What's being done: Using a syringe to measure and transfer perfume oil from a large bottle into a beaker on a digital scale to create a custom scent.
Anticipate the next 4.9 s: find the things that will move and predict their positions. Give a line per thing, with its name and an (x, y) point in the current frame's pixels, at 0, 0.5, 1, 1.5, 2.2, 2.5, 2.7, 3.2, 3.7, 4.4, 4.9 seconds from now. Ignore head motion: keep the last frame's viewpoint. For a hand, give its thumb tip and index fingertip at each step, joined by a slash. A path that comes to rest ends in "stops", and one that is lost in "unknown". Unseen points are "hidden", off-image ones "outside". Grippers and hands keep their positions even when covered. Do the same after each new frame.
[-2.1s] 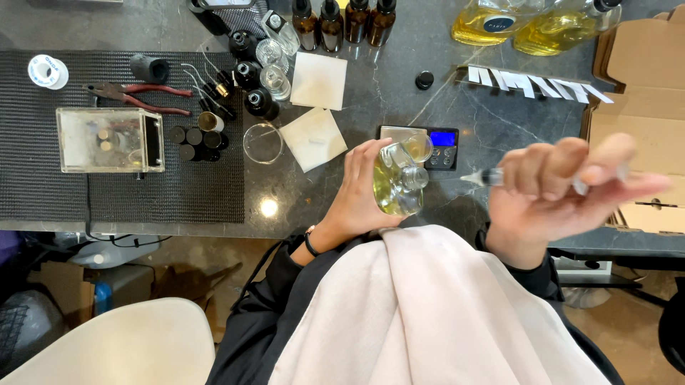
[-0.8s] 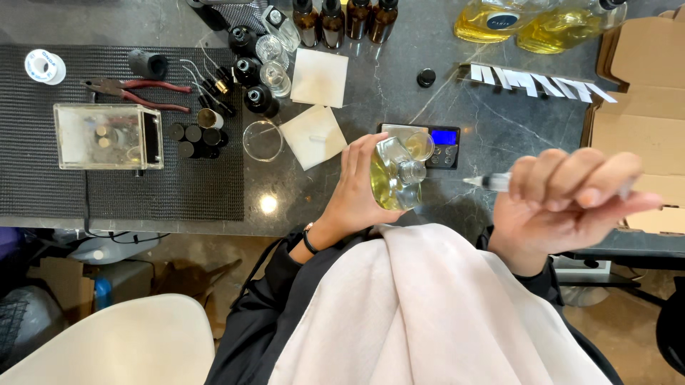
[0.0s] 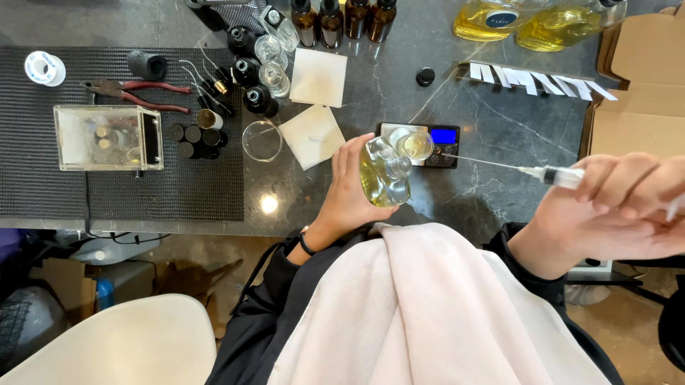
clear glass bottle of yellow perfume oil: (384, 172) (375, 169) (392, 174) (399, 180) (380, 170) (390, 173) (400, 179) (396, 180) (376, 173) (401, 178) (393, 178)
plastic syringe with long needle: (599, 186) (493, 141) (540, 179) (517, 175) (506, 142) (578, 187) (523, 181) (556, 183) (493, 144) (519, 182) (570, 179)
left hand: (398, 204)/(372, 137) (390, 202)/(360, 134) (405, 206)/(382, 138) (406, 213)/(390, 142) (395, 203)/(367, 135) (401, 206)/(379, 137) (406, 212)/(391, 140) (405, 213)/(387, 144) (390, 204)/(363, 137) (408, 212)/(393, 139) (404, 210)/(383, 141)
right hand: outside/(642, 216) (556, 119)/(525, 122) (645, 198)/(588, 194) (623, 174)/(559, 176) (576, 126)/(547, 126) outside/(618, 214) (615, 190)/(556, 190) (665, 210)/(590, 205) (550, 124)/(524, 128) (618, 197)/(559, 195) (684, 202)/(615, 205)

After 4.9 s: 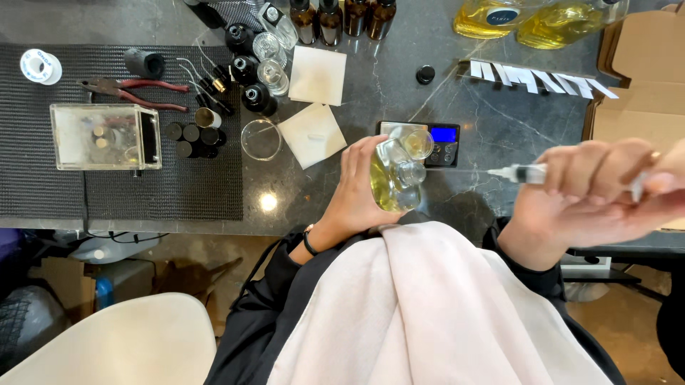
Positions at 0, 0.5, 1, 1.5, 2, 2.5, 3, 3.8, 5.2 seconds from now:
clear glass bottle of yellow perfume oil: (395, 176) (377, 169) (393, 170) (402, 179) (378, 166) (383, 168) (404, 182) (384, 172) (385, 170)
plastic syringe with long needle: (576, 178) (488, 138) (563, 179) (521, 173) (505, 140) (580, 163) (466, 172) (495, 136) (564, 163)
left hand: (406, 209)/(385, 139) (393, 201)/(363, 133) (405, 204)/(381, 135) (409, 212)/(393, 140) (394, 199)/(362, 131) (396, 201)/(367, 132) (408, 222)/(397, 140) (396, 206)/(372, 136) (398, 204)/(372, 135)
right hand: outside/(621, 204) (540, 114)/(513, 126) (678, 198)/(619, 195) (627, 175)/(563, 176) (580, 127)/(536, 124) (684, 186)/(630, 175) (540, 159)/(489, 165) (551, 114)/(526, 117) (678, 197)/(604, 174)

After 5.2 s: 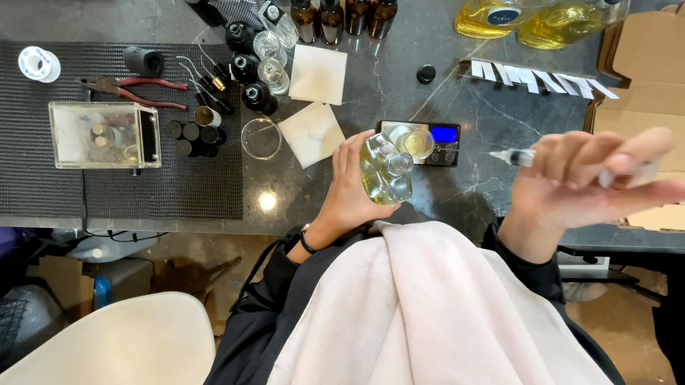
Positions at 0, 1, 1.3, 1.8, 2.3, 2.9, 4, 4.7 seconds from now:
clear glass bottle of yellow perfume oil: (385, 170) (399, 175) (400, 177) (380, 167) (383, 168) (402, 180) (382, 168) (397, 178)
plastic syringe with long needle: (565, 164) (500, 171) (516, 172) (507, 141) (581, 165) (489, 173) (576, 165) (520, 167)
left hand: (398, 204)/(373, 134) (412, 209)/(390, 137) (409, 210)/(392, 139) (395, 200)/(366, 131) (397, 203)/(369, 132) (412, 213)/(395, 141) (396, 201)/(366, 133) (405, 213)/(388, 142)
right hand: (679, 198)/(605, 175) (580, 175)/(523, 176) (617, 174)/(552, 174) (582, 126)/(539, 131) outside/(640, 175) (574, 167)/(518, 170) (679, 191)/(626, 180) (623, 168)/(559, 170)

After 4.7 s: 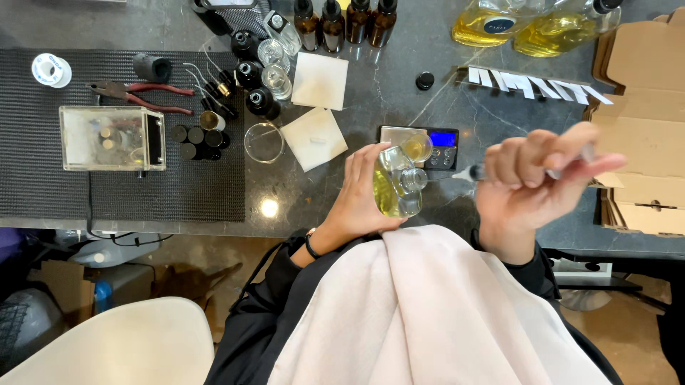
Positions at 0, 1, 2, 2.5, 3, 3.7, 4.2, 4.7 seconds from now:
clear glass bottle of yellow perfume oil: (398, 182) (379, 172) (388, 177) (379, 172) (387, 173) (399, 182) (385, 175) (380, 174)
plastic syringe with long needle: (517, 169) (547, 148) (576, 175) (498, 143) (543, 168) (472, 170) (587, 177) (500, 142)
left hand: (406, 217)/(389, 146) (394, 206)/(365, 137) (399, 210)/(376, 142) (394, 205)/(365, 139) (399, 206)/(373, 138) (406, 219)/(390, 143) (398, 207)/(372, 140) (394, 207)/(366, 139)
right hand: (616, 168)/(555, 171) (653, 165)/(606, 145) (683, 204)/(629, 184) (552, 122)/(527, 128) (652, 183)/(597, 178) (545, 158)/(495, 163) outside/(640, 187) (563, 123)/(533, 126)

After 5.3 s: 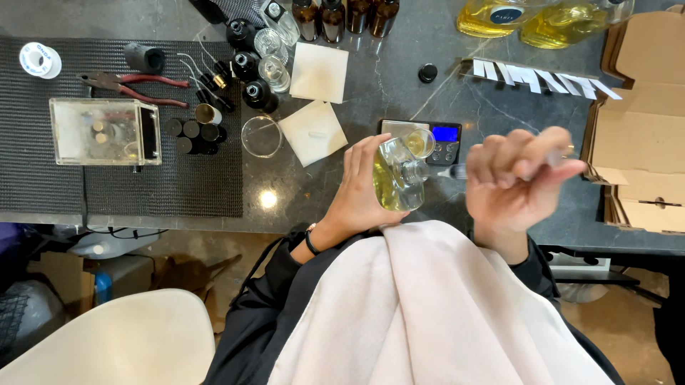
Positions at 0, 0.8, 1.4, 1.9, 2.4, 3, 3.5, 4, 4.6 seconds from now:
clear glass bottle of yellow perfume oil: (399, 175) (381, 168) (384, 169) (401, 180) (383, 169) (376, 167) (388, 173) (398, 180) (371, 168)
plastic syringe with long needle: (500, 169) (526, 150) (563, 163) (470, 169) (593, 173) (501, 141) (548, 168) (519, 167) (487, 139)
left hand: (409, 208)/(389, 138) (396, 202)/(366, 133) (398, 202)/(370, 133) (408, 221)/(392, 139) (397, 204)/(370, 135) (392, 200)/(361, 132) (398, 207)/(376, 138) (402, 214)/(389, 144) (387, 200)/(355, 135)
right hand: (577, 167)/(524, 171) (623, 163)/(560, 150) (666, 187)/(608, 176) (542, 156)/(490, 160) outside/(643, 182) (563, 121)/(531, 126) (660, 181)/(602, 179) (622, 169)/(561, 166) (541, 117)/(519, 121)

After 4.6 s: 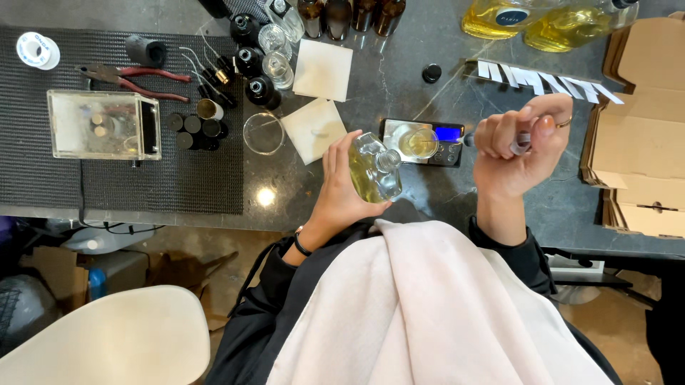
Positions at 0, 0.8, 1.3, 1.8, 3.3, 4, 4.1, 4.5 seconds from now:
clear glass bottle of yellow perfume oil: (375, 168) (371, 176) (365, 174) (363, 172) (320, 182) (293, 189) (296, 187) (302, 188)
plastic syringe with long needle: (496, 141) (518, 130) (499, 120) (500, 124) (422, 156) (331, 149) (331, 148) (334, 154)
left hand: (391, 200)/(360, 134) (382, 209)/(369, 140) (372, 207)/(366, 137) (367, 219)/(352, 131) (347, 215)/(308, 141) (327, 220)/(273, 147) (330, 218)/(276, 146) (336, 218)/(283, 143)
right hand: (552, 121)/(528, 124) (611, 130)/(540, 115) (564, 111)/(524, 118) (593, 119)/(524, 109) (425, 190)/(409, 190) (324, 168)/(322, 171) (327, 169)/(321, 171) (437, 108)/(417, 98)

